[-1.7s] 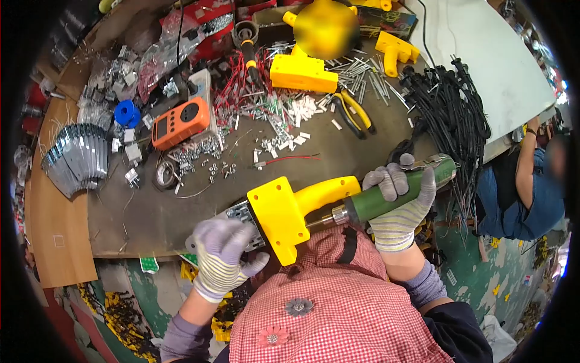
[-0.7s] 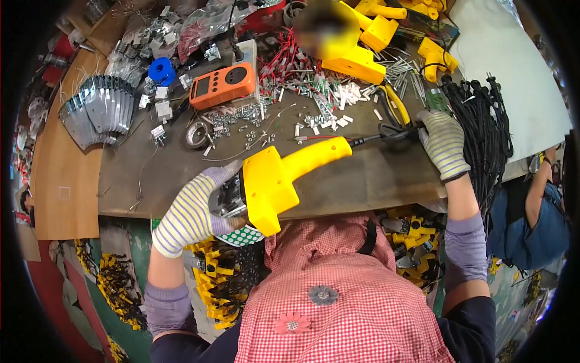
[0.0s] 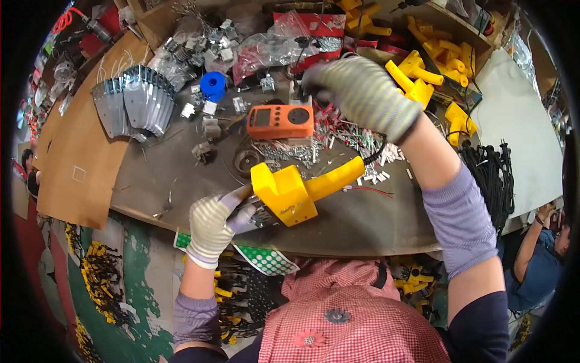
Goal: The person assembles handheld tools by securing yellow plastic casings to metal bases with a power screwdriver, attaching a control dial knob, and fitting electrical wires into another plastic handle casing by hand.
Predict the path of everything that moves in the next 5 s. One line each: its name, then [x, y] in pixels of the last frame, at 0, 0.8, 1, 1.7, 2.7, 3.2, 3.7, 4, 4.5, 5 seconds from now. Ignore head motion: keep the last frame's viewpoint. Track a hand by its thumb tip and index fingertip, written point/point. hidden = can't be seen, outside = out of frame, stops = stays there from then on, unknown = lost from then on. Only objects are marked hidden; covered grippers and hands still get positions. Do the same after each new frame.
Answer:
yellow pipe welding tool with metal plate: [285, 193] [280, 180] [280, 180] [280, 180] [275, 180] [252, 177] [264, 181] stops
bundled black power cord with plug: [376, 150] hidden hidden hidden [340, 96] stops
black control dial knob: hidden hidden hidden hidden [287, 193] [280, 195] [289, 174] [270, 178] [272, 177] [279, 175]
left hand: [251, 207]/[247, 189] [223, 101]/[224, 94] [255, 80]/[257, 80] [231, 98]/[231, 85] [266, 216]/[247, 171] [266, 213]/[247, 178] [263, 219]/[229, 161] [266, 221]/[245, 168] [266, 219]/[245, 171] [264, 218]/[245, 174]
right hand: [322, 91]/[311, 80] [296, 108]/[300, 105] [298, 111]/[302, 106] [296, 107]/[297, 103] [295, 183]/[290, 175] [289, 192]/[290, 179] [293, 188]/[286, 163] [278, 189]/[270, 170] [279, 194]/[272, 167] [278, 186]/[285, 161]

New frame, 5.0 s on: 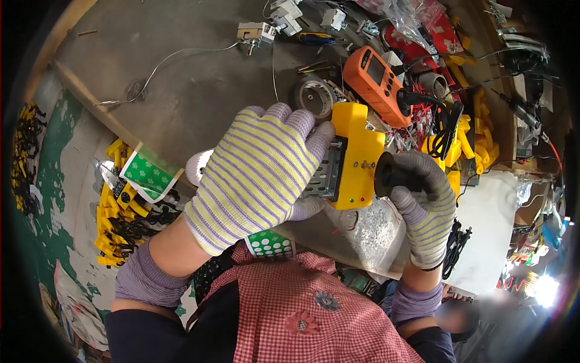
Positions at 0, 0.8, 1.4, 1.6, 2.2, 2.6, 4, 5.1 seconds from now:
yellow pipe welding tool with metal plate: [353, 162] [349, 162] [348, 161] [347, 161] [355, 167] [346, 174] [358, 166] [342, 157]
black control dial knob: [388, 174] [365, 161] [368, 159] [364, 158] [369, 167] [369, 167] [369, 167] [362, 160]
green dot sticker sheet: [270, 245] [270, 245] [270, 245] [270, 245] [270, 245] [270, 245] [247, 226] [261, 241]
left hand: [311, 202]/[324, 127] [311, 200]/[326, 126] [312, 203]/[325, 125] [313, 204]/[327, 125] [312, 202]/[324, 128] [308, 196]/[322, 133] [258, 247]/[259, 236] [304, 196]/[339, 127]
right hand: [390, 192]/[398, 160] [359, 171]/[373, 157] [376, 187]/[365, 175] [375, 189]/[369, 181] [354, 135]/[382, 106] [334, 106]/[357, 84] [279, 253]/[287, 238] [437, 114]/[442, 94]

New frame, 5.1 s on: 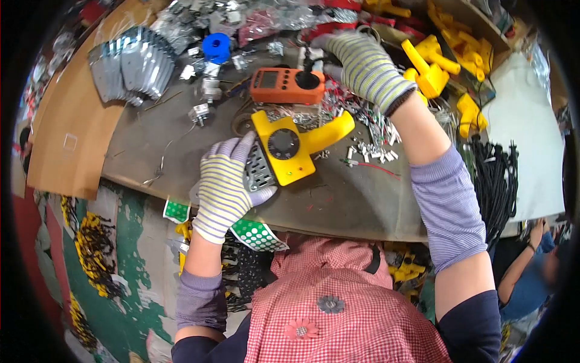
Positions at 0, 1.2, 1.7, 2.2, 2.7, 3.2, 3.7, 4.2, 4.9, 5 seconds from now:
yellow pipe welding tool with metal plate: [285, 150] [168, 245] hidden hidden hidden hidden hidden hidden hidden hidden
metal heating plate with wires: hidden hidden hidden hidden hidden [132, 66] [301, 182] [300, 201] stops
black rectangular spacer frame: hidden hidden hidden hidden hidden hidden [434, 85] [408, 202] stops
left hand: [266, 189]/[250, 134] [118, 211]/[120, 216] [184, 236]/[179, 237] [217, 255]/[211, 250] [138, 209]/[129, 206] [138, 65]/[117, 66] [281, 197]/[281, 158] [352, 221]/[369, 192] [364, 218]/[372, 208] [364, 218]/[371, 207]
right hand: [332, 65]/[322, 49] [348, 217]/[340, 189] [329, 211]/[320, 206] [356, 165]/[349, 163] [329, 47]/[329, 49] [356, 120]/[365, 109] [424, 105]/[425, 101] [401, 225]/[403, 202] [402, 227]/[407, 191] [399, 238]/[409, 193]

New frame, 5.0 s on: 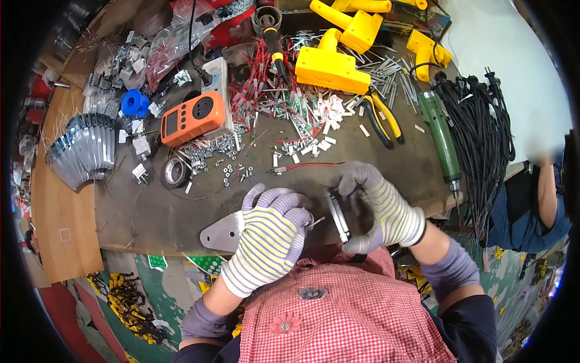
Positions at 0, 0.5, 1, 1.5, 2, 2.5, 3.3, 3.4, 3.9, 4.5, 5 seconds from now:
metal heating plate with wires: [236, 231] [262, 234] [254, 234] [251, 234] [264, 228] [249, 231] stops
black rectangular spacer frame: [337, 214] [293, 223] [301, 232] [302, 234] [299, 231] stops
yellow casing half with dial holes: hidden hidden hidden [425, 33] [408, 17] [313, 170] [325, 183] [322, 201] [317, 295] [187, 175] [187, 175]
plain yellow casing half: [427, 52] [427, 52] [427, 52] [421, 45] [406, 37] [332, 141] [352, 178] [365, 178] [404, 236] [430, 80] [422, 84]
tea bottle with white lid: hidden hidden hidden [75, 234] [75, 234] [75, 234] [75, 234] [75, 234] [75, 234] [75, 234] [97, 219]
left hand: [301, 233]/[305, 219] [289, 256]/[282, 189] [313, 250]/[312, 188] [319, 248]/[321, 193] [313, 242]/[299, 173] [307, 201]/[288, 141] [347, 235]/[281, 136] [348, 238]/[265, 141] [336, 291]/[304, 181] [127, 200]/[83, 215] [104, 231]/[85, 218]
right hand: [345, 247]/[344, 192] [307, 257]/[299, 208] [409, 60]/[408, 45] [419, 57]/[435, 40] [457, 59]/[427, 64] [451, 95]/[389, 121] [316, 268]/[347, 126] [319, 265]/[365, 112] [371, 219]/[358, 174] [428, 103]/[439, 64] [422, 102]/[437, 61]

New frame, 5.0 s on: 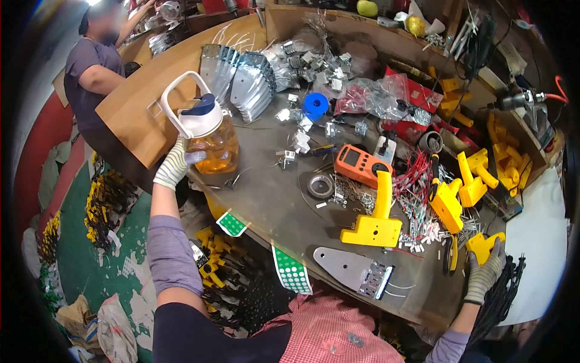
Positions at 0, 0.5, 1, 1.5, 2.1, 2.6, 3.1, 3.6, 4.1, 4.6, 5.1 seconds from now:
plain yellow casing half: [483, 246] [470, 259] stops
tea bottle with white lid: [210, 141] [213, 139] [212, 142] [208, 138] [214, 133] [297, 277] [315, 293] [324, 265] [306, 223] [188, 129] [198, 130]
left hand: [204, 155]/[193, 125] [237, 152]/[186, 125] [219, 165]/[189, 141] [208, 140]/[202, 106] [212, 145]/[192, 104] [190, 138]/[192, 136] [218, 136]/[218, 131] [272, 255]/[289, 194] [229, 182]/[289, 197] [199, 146]/[153, 128] [197, 142]/[160, 133]
right hand: [476, 256]/[500, 236] [292, 219]/[295, 166] [223, 87]/[257, 64] [216, 166]/[253, 100] [229, 178]/[251, 112] [317, 274]/[322, 229] [362, 256]/[347, 242] [348, 269]/[327, 265] [326, 257]/[351, 195] [427, 275]/[432, 247] [432, 277]/[439, 262]

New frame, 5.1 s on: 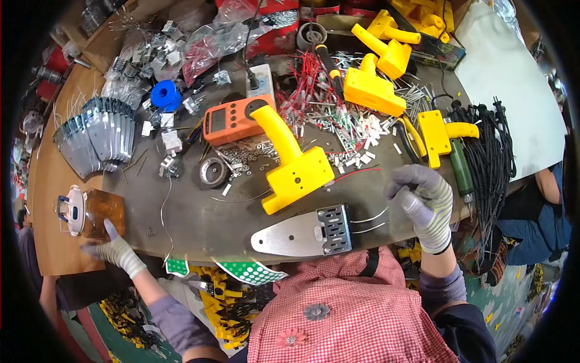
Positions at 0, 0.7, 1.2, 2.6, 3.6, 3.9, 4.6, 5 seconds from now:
yellow casing half with dial holes: [297, 175] [307, 169] [308, 156] [335, 166] [352, 153] [363, 161] [394, 215] [376, 214]
left hand: [105, 220]/[80, 242] [290, 195]/[274, 169] [284, 181]/[267, 161] [316, 198]/[308, 171] [334, 181]/[317, 138] [341, 183]/[329, 135] [365, 246]/[349, 158] [358, 257]/[348, 180]
right hand: [398, 199]/[396, 175] [416, 159]/[418, 144] [400, 128]/[398, 120] [376, 167]/[382, 148] [411, 151]/[405, 142] [395, 156]/[395, 143] [422, 221]/[417, 196] [405, 225]/[401, 200]

